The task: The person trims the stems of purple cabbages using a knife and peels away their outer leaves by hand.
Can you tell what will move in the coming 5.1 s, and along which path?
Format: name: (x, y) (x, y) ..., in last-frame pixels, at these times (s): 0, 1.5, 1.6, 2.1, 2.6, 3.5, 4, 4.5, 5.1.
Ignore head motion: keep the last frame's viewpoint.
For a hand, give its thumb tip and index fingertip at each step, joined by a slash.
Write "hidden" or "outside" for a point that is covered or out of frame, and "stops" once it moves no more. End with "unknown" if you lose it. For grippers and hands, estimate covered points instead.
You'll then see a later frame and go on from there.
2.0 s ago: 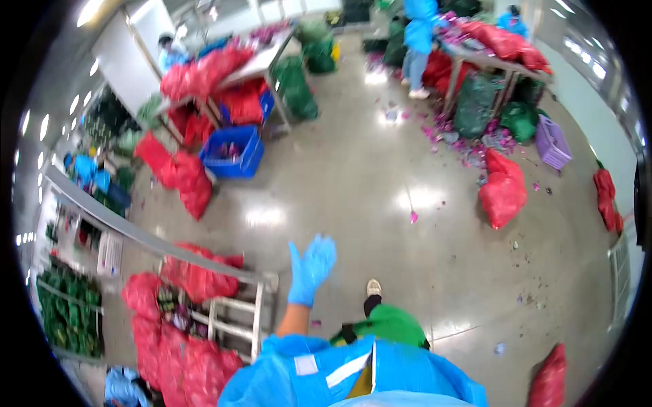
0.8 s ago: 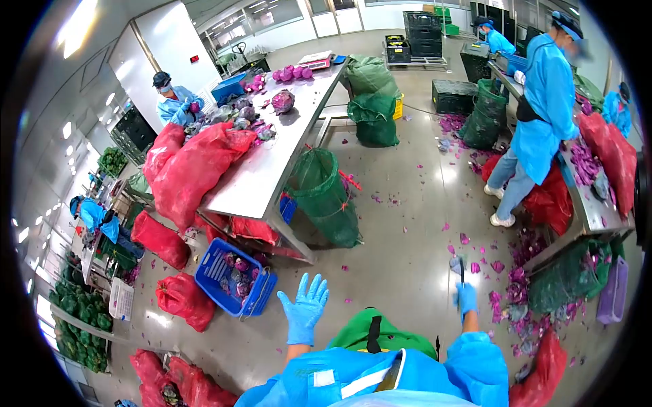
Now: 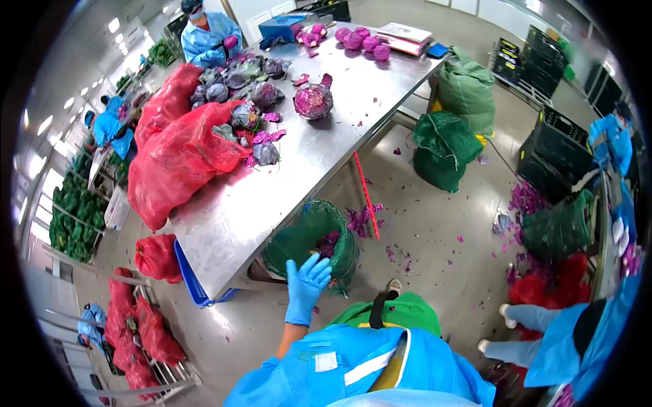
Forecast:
knife: hidden (368, 78) (363, 79) (300, 82) (309, 97) (307, 113) (305, 115) (309, 119) hidden
purple cabbage: (313, 102) (313, 102) (313, 102) (313, 103) (313, 111) (303, 117) (303, 116) (303, 116) (303, 133)
left hand: (293, 262)/(319, 257) (319, 119)/(307, 117) (312, 103)/(300, 104) (313, 96)/(295, 108) (320, 107)/(292, 100) (311, 110)/(281, 110) (305, 108)/(282, 107) (305, 109)/(283, 108) (300, 123)/(280, 140)
right hand: (442, 337)/(441, 342) (369, 83)/(368, 90) (362, 82)/(362, 89) (308, 91)/(309, 88) (313, 97)/(313, 95) (323, 110)/(322, 109) (318, 112)/(318, 113) (321, 116)/(321, 118) (302, 112)/(301, 121)

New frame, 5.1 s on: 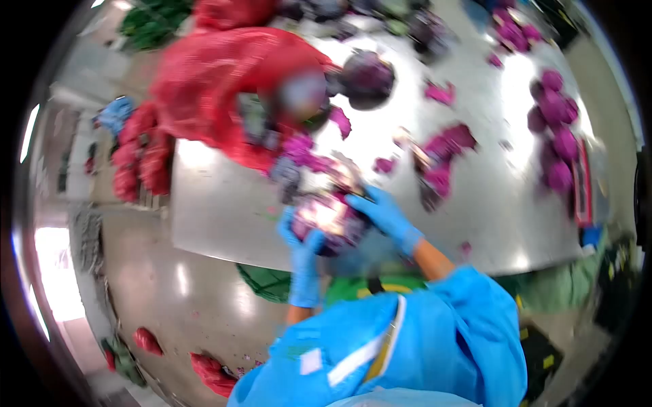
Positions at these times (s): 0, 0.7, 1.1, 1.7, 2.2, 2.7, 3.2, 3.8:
knife: hidden hidden (369, 172) (382, 153) (372, 164) (392, 185) (406, 172) (421, 158)
purple cabbage: (328, 220) (358, 212) (358, 215) (354, 219) (355, 209) (380, 201) (383, 198) (328, 216)
left hand: (322, 227)/(292, 206) (363, 220)/(327, 185) (362, 219)/(327, 185) (356, 233)/(332, 188) (364, 236)/(315, 192) (393, 222)/(359, 170) (395, 220)/(365, 171) (329, 228)/(301, 188)
right hand: (351, 198)/(352, 190) (395, 174)/(398, 152) (380, 188)/(380, 172) (374, 165)/(377, 162) (378, 181)/(375, 175) (396, 200)/(405, 169) (401, 178)/(404, 166) (418, 178)/(423, 177)

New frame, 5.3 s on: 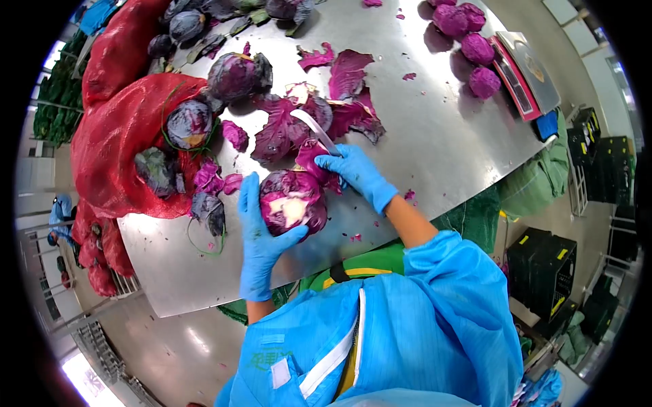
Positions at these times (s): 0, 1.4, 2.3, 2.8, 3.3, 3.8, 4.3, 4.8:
knife: (318, 132) (299, 166) (351, 128) (289, 187) (293, 189) (296, 191) (299, 193) (293, 194)
purple cabbage: (292, 205) (302, 195) (280, 222) (301, 209) (304, 210) (294, 212) (299, 204) (306, 201)
left hand: (306, 225)/(253, 181) (322, 205)/(271, 171) (295, 237)/(242, 211) (327, 225)/(283, 193) (330, 224)/(273, 191) (311, 227)/(257, 191) (320, 216)/(264, 180) (328, 214)/(271, 181)
right hand: (313, 160)/(318, 167) (315, 183)/(318, 157) (350, 164)/(367, 133) (310, 204)/(309, 179) (312, 180)/(318, 167) (331, 155)/(330, 126) (320, 205)/(323, 164) (325, 165)/(333, 146)

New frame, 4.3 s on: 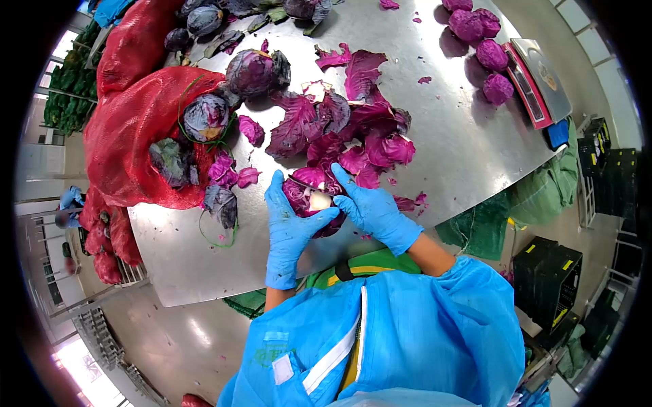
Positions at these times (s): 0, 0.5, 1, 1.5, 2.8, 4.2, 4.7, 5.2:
knife: (314, 189) (308, 190) (302, 190) hidden (303, 167) (317, 136) (329, 129) (317, 160)
purple cabbage: (313, 200) (320, 197) (302, 222) (292, 209) (291, 192) (306, 189) (280, 202) (290, 192)
left hand: (333, 212)/(279, 175) (341, 211)/(287, 176) (311, 219)/(260, 197) (311, 222)/(255, 195) (308, 209)/(255, 171) (320, 218)/(274, 162) (293, 208)/(248, 183) (312, 204)/(259, 167)
right hand: (334, 202)/(338, 163) (340, 163)/(348, 145) (320, 194)/(325, 178) (343, 176)/(338, 150) (329, 179)/(329, 147) (314, 160)/(320, 151) (338, 156)/(341, 134) (328, 193)/(318, 182)

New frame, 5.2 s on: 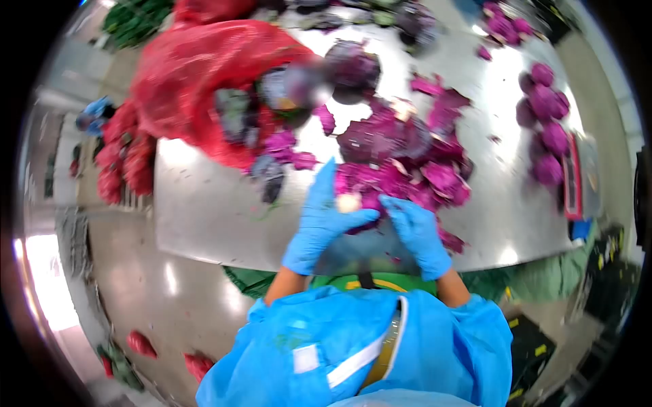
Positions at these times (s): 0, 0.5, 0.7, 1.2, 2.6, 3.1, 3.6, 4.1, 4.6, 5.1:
knife: (389, 175) (368, 202) (364, 202) (386, 198) hidden hidden (357, 182) (393, 212) (356, 191) (376, 164)
purple cabbage: (356, 195) (354, 194) (352, 194) (361, 195) (351, 214) (333, 225) (354, 216) (351, 205) (349, 198) (363, 201)
left hand: (372, 215)/(334, 160) (370, 216)/(331, 160) (369, 216)/(328, 161) (376, 219)/(332, 161) (356, 232)/(322, 184) (311, 226)/(309, 201) (363, 241)/(326, 184) (359, 233)/(322, 169) (359, 218)/(325, 166) (367, 225)/(339, 164)
right hand: (391, 211)/(385, 197) (374, 212)/(385, 213) (373, 208)/(387, 211) (378, 210)/(406, 200) (360, 213)/(361, 181) (397, 150)/(408, 138) (352, 207)/(362, 184) (394, 242)/(389, 233) (373, 206)/(379, 208) (372, 192)/(389, 175)

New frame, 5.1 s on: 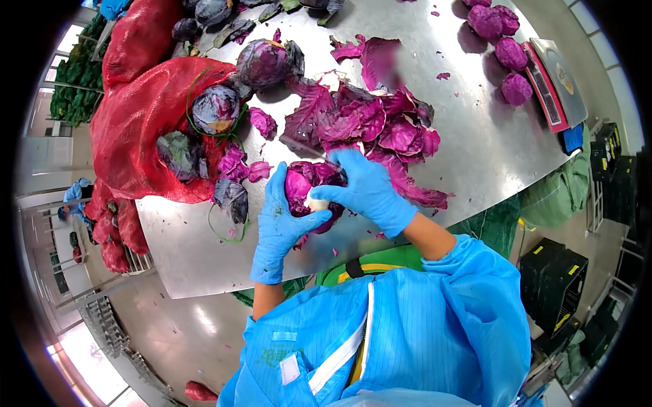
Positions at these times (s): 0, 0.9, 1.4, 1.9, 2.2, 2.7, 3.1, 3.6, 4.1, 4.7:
knife: (311, 152) (315, 166) (324, 196) (308, 195) (303, 194) (304, 191) (317, 148) (320, 195) (306, 209) (318, 214)
purple cabbage: (314, 193) (302, 204) (293, 204) (298, 207) (298, 207) (299, 205) (317, 212) (284, 240) (299, 210) (308, 208)
left hand: (327, 215)/(280, 165) (309, 228)/(258, 181) (307, 222)/(258, 186) (319, 228)/(262, 190) (319, 230)/(265, 190) (321, 225)/(262, 188) (343, 235)/(278, 196) (284, 249)/(255, 229) (317, 227)/(274, 189) (325, 225)/(281, 190)
right hand: (316, 182)/(331, 157) (330, 193)/(328, 174) (339, 212)/(339, 203) (326, 214)/(337, 214) (322, 210)/(334, 208) (325, 202)/(336, 200) (317, 179)/(337, 161) (328, 199)/(333, 180) (319, 215)/(318, 198) (328, 224)/(339, 223)

